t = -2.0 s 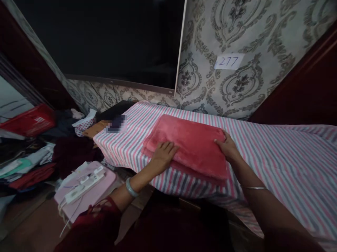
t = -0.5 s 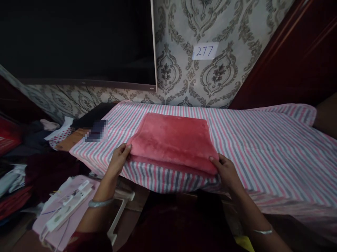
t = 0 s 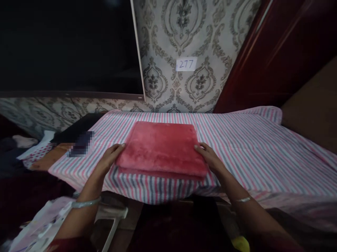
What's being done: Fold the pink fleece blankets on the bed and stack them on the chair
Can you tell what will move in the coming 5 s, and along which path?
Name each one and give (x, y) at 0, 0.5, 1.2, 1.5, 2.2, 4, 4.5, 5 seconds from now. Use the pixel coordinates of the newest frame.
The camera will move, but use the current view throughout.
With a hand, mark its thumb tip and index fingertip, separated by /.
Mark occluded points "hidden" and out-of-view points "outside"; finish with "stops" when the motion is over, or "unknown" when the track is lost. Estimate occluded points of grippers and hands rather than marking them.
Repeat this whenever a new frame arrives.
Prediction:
pink fleece blanket: (163, 148) (160, 147) (163, 141) (165, 143) (167, 143) (162, 147) (164, 147) (167, 143)
right hand: (193, 145)/(194, 145) (190, 141)/(197, 135) (193, 127)/(193, 121) (195, 134)/(193, 131) (203, 155)/(204, 154) (184, 122)/(185, 118) (187, 124)/(185, 121) (197, 137)/(197, 130)

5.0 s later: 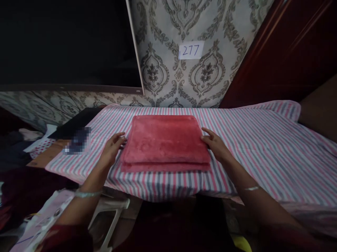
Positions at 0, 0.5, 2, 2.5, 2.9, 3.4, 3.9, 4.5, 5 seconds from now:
pink fleece blanket: (165, 141) (165, 142) (164, 145) (164, 145) (167, 146) (168, 147) (168, 147) (173, 148) (171, 146)
left hand: (127, 137)/(125, 134) (129, 155)/(127, 145) (158, 127)/(154, 120) stops
right hand: (199, 136)/(199, 128) (200, 158)/(200, 142) (175, 125)/(179, 119) (183, 119)/(183, 117) (190, 119)/(187, 119) (189, 119)/(188, 118) (188, 117)/(187, 117) (193, 118)/(195, 120) (192, 119)/(191, 120)

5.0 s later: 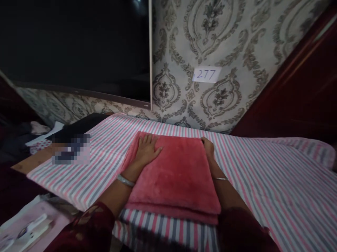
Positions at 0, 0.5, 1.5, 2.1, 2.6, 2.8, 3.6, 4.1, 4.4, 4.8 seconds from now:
pink fleece blanket: (173, 173) (170, 172) (167, 171) (167, 171) (167, 171) (167, 171) (166, 171) (171, 154) (171, 167) (167, 175)
left hand: (161, 147)/(156, 137) (160, 146)/(155, 135) (163, 146)/(158, 135) (161, 157)/(158, 143) (159, 183)/(160, 164) (144, 189)/(144, 168) (116, 194)/(125, 174) (104, 151)/(107, 139) unknown
right hand: (201, 144)/(199, 144) (203, 141)/(204, 142) (187, 145)/(191, 135) (181, 161)/(185, 150) (173, 181)/(175, 166) (180, 200)/(183, 178) (207, 212)/(199, 189) (260, 172)/(260, 152) (251, 118)/(249, 109) (199, 140)/(196, 147)

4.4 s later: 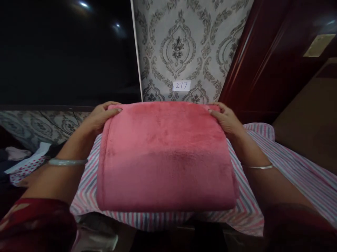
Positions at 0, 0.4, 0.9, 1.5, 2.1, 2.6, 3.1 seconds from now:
pink fleece blanket: (166, 154) (165, 167) (165, 167) (163, 164) (168, 166) (166, 168) (162, 165)
right hand: (206, 110)/(206, 106) (185, 135)/(183, 141) (187, 140)/(187, 141) (204, 173)/(202, 165) (200, 177)/(205, 176) (202, 176)/(205, 180) (204, 173)/(208, 180)

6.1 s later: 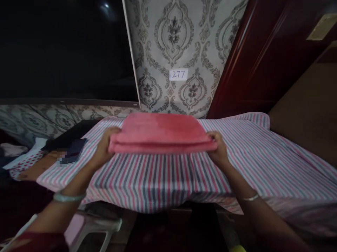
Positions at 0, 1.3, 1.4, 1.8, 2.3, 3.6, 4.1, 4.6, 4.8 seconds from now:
pink fleece blanket: (163, 133) (163, 150) (165, 150) (165, 153) (164, 152) (166, 154) (163, 154) stops
left hand: (123, 136)/(117, 127) (128, 166)/(125, 165) (130, 164)/(128, 167) (124, 161)/(126, 168) (125, 164)/(124, 168) (140, 128)/(137, 130) (133, 130)/(133, 133) (136, 135)/(134, 138) (134, 148)/(131, 150)
right hand: (205, 134)/(206, 128) (208, 163)/(203, 167) (207, 157)/(202, 167) (196, 158)/(196, 160) (201, 159)/(201, 165) unknown

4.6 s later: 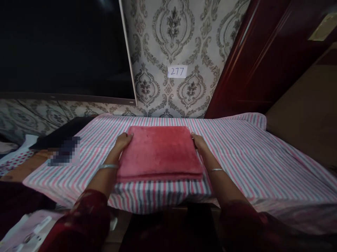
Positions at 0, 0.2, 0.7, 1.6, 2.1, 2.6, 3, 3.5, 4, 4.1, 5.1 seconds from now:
left hand: (132, 134)/(130, 137) (129, 147)/(126, 150) (124, 156)/(121, 156) (156, 124)/(153, 119) (156, 131)/(151, 128) (147, 129)/(145, 129) (146, 130)/(144, 131) (146, 129)/(144, 131) (146, 129)/(144, 131) (146, 129)/(144, 130) (159, 140)/(157, 134)
right hand: (190, 131)/(187, 138) (190, 143)/(189, 149) (195, 153)/(194, 152) (166, 122)/(168, 120) (167, 129)/(169, 130) (172, 127)/(171, 126) (177, 129)/(176, 130) (178, 129)/(176, 130) (177, 129)/(177, 130) (177, 129)/(177, 130) (163, 137)/(164, 132)

